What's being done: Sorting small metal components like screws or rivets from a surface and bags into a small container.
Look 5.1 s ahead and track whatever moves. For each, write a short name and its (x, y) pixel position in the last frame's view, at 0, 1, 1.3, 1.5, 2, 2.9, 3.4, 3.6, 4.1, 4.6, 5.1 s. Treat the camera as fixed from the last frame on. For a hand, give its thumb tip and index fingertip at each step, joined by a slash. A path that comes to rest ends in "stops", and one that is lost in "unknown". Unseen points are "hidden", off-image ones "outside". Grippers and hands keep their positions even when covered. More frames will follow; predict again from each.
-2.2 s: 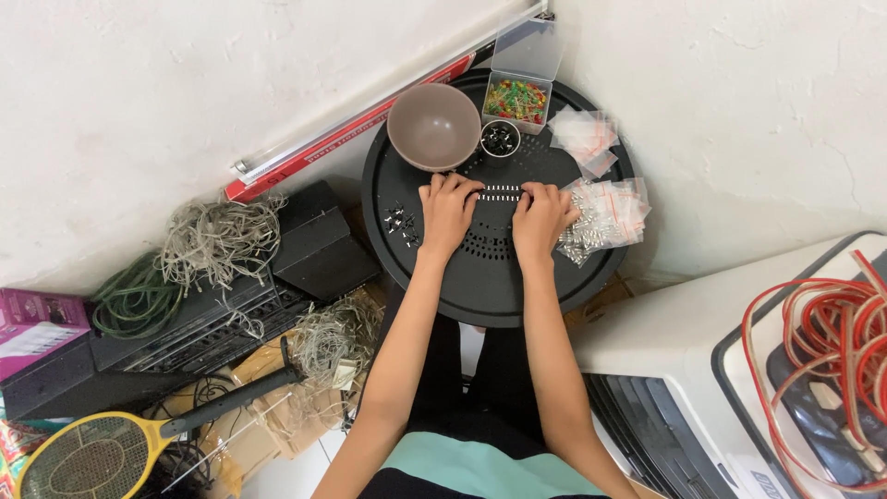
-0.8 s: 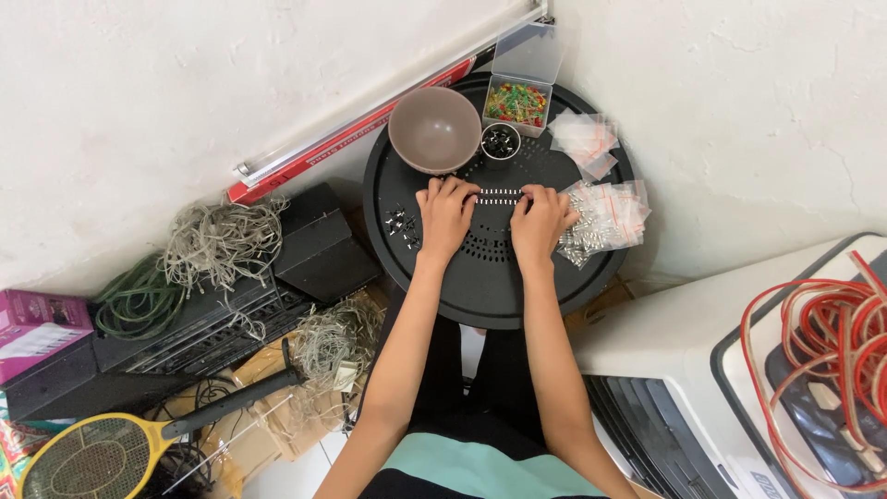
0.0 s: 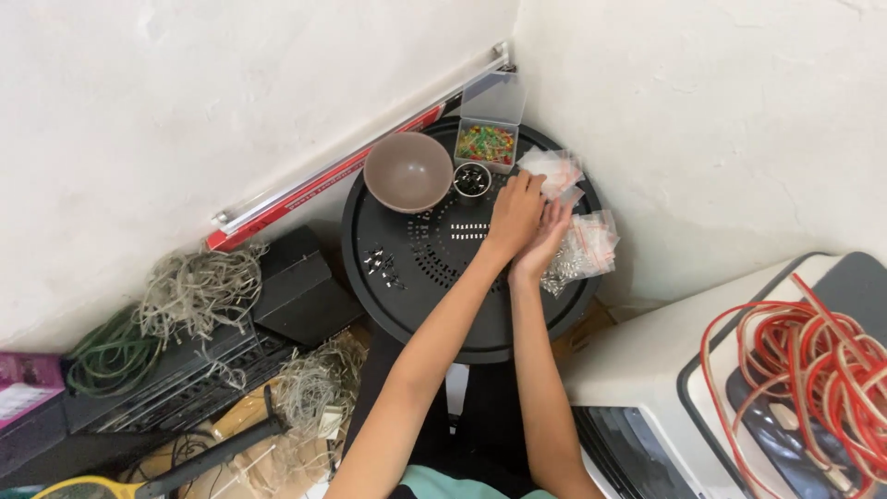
small clear zip bag: hidden hidden hidden (539, 204) (463, 214) (454, 228) (469, 232) (473, 228) (463, 223) (471, 228) (452, 237)
left hand: (545, 196)/(543, 180) (548, 183)/(536, 181) (541, 164)/(540, 176) (542, 178)/(538, 181) (465, 238)/(463, 244) (458, 243)/(456, 256) (457, 243)/(452, 256) (462, 242)/(457, 249) (462, 244)/(457, 253) (443, 241)/(445, 227) (427, 236)/(428, 222)
right hand: (564, 217)/(572, 201) (554, 208)/(551, 195) (550, 208)/(550, 194) (536, 215)/(537, 203) (465, 236)/(464, 242) (464, 240)/(458, 246) (471, 244)/(471, 255) (472, 243)/(471, 253) (464, 241)/(462, 235) (482, 241)/(473, 241) (471, 243)/(467, 238)

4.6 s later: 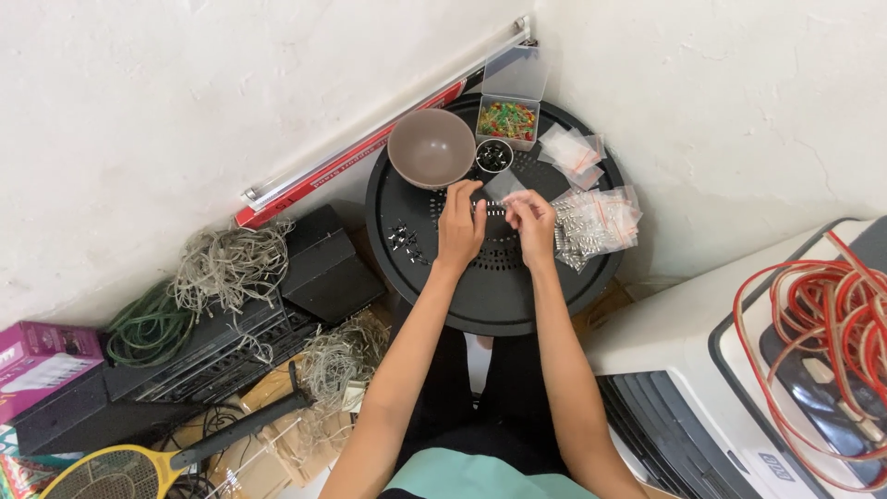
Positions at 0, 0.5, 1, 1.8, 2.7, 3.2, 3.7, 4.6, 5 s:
small clear zip bag: (504, 189) (486, 197) (488, 202) (493, 207) (477, 199) (474, 198) (476, 200) (489, 207) (472, 205)
left hand: (480, 196)/(482, 183) (463, 195)/(463, 181) (505, 218)/(511, 188) (503, 214)/(502, 188) (472, 191)/(487, 185) (466, 186)/(484, 181) (473, 187)/(488, 183) (487, 197)/(505, 200) (451, 190)/(489, 192)
right hand: (514, 202)/(506, 202) (503, 205)/(499, 200) (507, 209)/(503, 201) (508, 204)/(494, 205) (522, 201)/(517, 201) (518, 202)/(516, 202) (523, 208)/(520, 202) (525, 188)/(524, 183) (512, 205)/(510, 197)

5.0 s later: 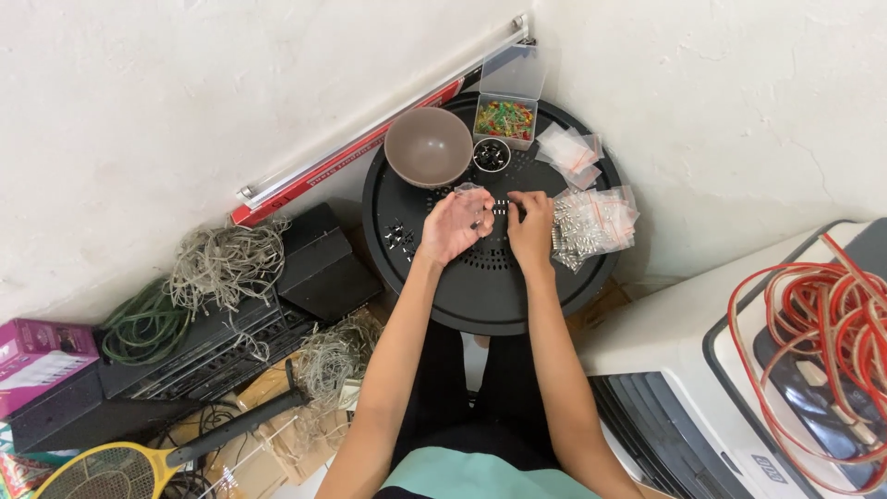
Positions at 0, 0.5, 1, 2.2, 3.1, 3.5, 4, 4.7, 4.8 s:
left hand: (449, 189)/(487, 191) (441, 185)/(478, 184) (444, 185)/(479, 184) (443, 193)/(468, 188) stops
right hand: (510, 204)/(508, 197) (512, 208)/(507, 199) (508, 208)/(508, 201) (513, 198)/(514, 196) (507, 205)/(509, 203) (510, 202)/(511, 200) (484, 209)/(482, 209) stops

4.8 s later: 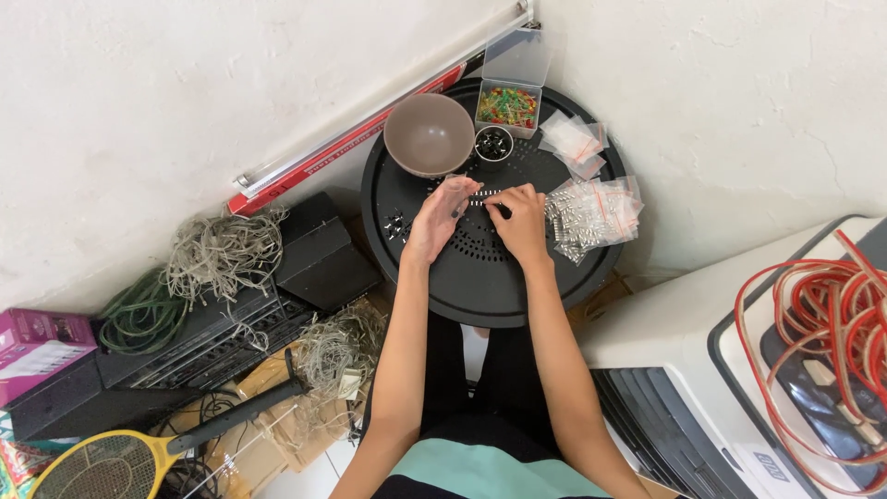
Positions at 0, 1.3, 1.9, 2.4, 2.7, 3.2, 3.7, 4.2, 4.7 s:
small clear zip bag: (459, 198) (477, 204) (471, 198) (449, 163) (463, 181) (486, 196) (483, 194) (466, 180) (478, 188)
left hand: (442, 186)/(469, 180) (469, 194)/(492, 195) (458, 188)/(487, 189) (430, 154)/(469, 143) (443, 167)/(479, 164) (473, 182)/(501, 186) (473, 181)/(502, 184) (449, 168)/(485, 163) (464, 171)/(495, 178)
right hand: (487, 203)/(484, 204) (514, 181)/(511, 181) (526, 182)/(517, 173) (505, 195)/(503, 190) (508, 197)/(510, 190) (506, 177)/(517, 172) (508, 173)/(507, 171) (507, 184)/(502, 183) (484, 201)/(485, 200)

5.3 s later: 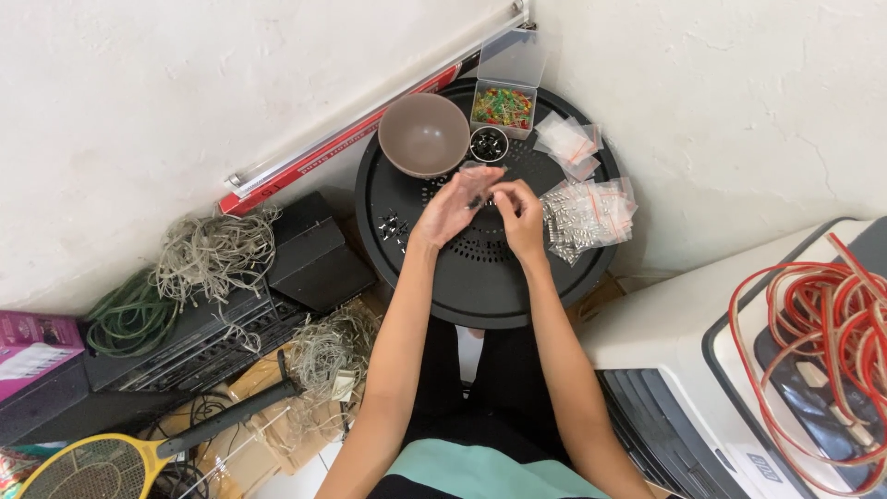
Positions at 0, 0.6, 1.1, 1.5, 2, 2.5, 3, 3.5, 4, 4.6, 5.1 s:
small clear zip bag: (474, 186) (452, 176) (485, 196) (491, 207) (482, 197) (449, 180) (459, 182) (462, 185) (469, 187) (473, 190) (486, 201)
small black and silver component: hidden hidden hidden hidden hidden (488, 197) (493, 197) (500, 194) (504, 191) (505, 187) (513, 184)
left hand: (456, 169)/(489, 171) (430, 164)/(466, 157) (472, 182)/(504, 187) (488, 192)/(507, 203) (473, 184)/(503, 186) (426, 168)/(465, 161) (439, 168)/(476, 161) (444, 168)/(480, 163) (454, 170)/(487, 168) (461, 173)/(494, 174) (481, 186)/(506, 191)
right hand: (495, 194)/(489, 191) (495, 201)/(493, 192) (500, 192)/(512, 186) (507, 190)/(521, 183) (522, 182)/(516, 174) (492, 201)/(490, 189) (493, 202)/(493, 192) (496, 199)/(505, 188) (501, 192)/(518, 185) (502, 187)/(520, 183) (510, 185)/(520, 180)

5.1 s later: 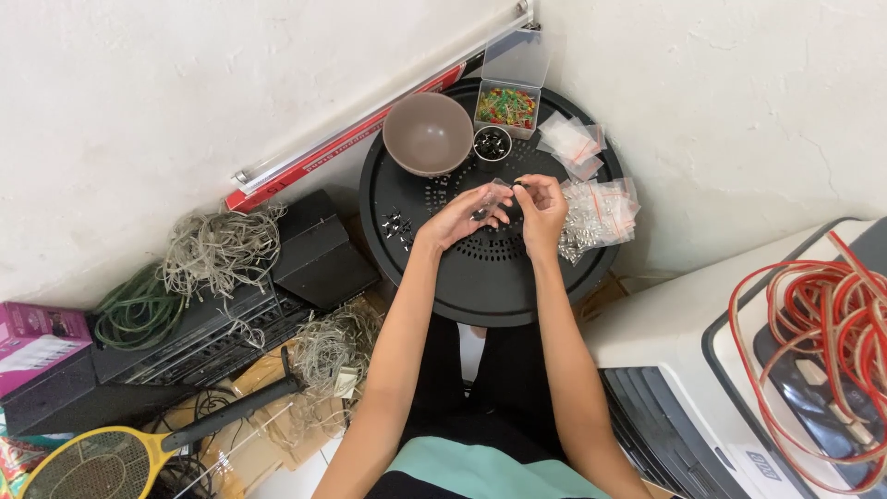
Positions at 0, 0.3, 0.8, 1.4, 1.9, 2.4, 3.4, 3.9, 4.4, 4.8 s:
small clear zip bag: (489, 200) (490, 201) (490, 206) (443, 178) (459, 184) (461, 184) (482, 196) (491, 203) (447, 178) (447, 178)
small black and silver component: hidden hidden hidden (487, 195) (489, 195) (492, 197) (514, 183) (503, 184) hidden hidden
left hand: (485, 185)/(509, 190) (486, 186)/(511, 191) (489, 192)/(508, 195) (420, 165)/(456, 156) (441, 167)/(477, 164) (444, 166)/(479, 165) (476, 178)/(503, 186) (489, 190)/(504, 199) (423, 164)/(460, 159) (423, 164)/(460, 158)
right hand: (514, 184)/(524, 179) (517, 185)/(528, 181) (507, 190)/(511, 187) (495, 190)/(491, 182) (489, 201)/(488, 192) (491, 201)/(493, 195) (512, 185)/(519, 179) (510, 187)/(511, 181) (490, 192)/(488, 178) (481, 199)/(480, 188)

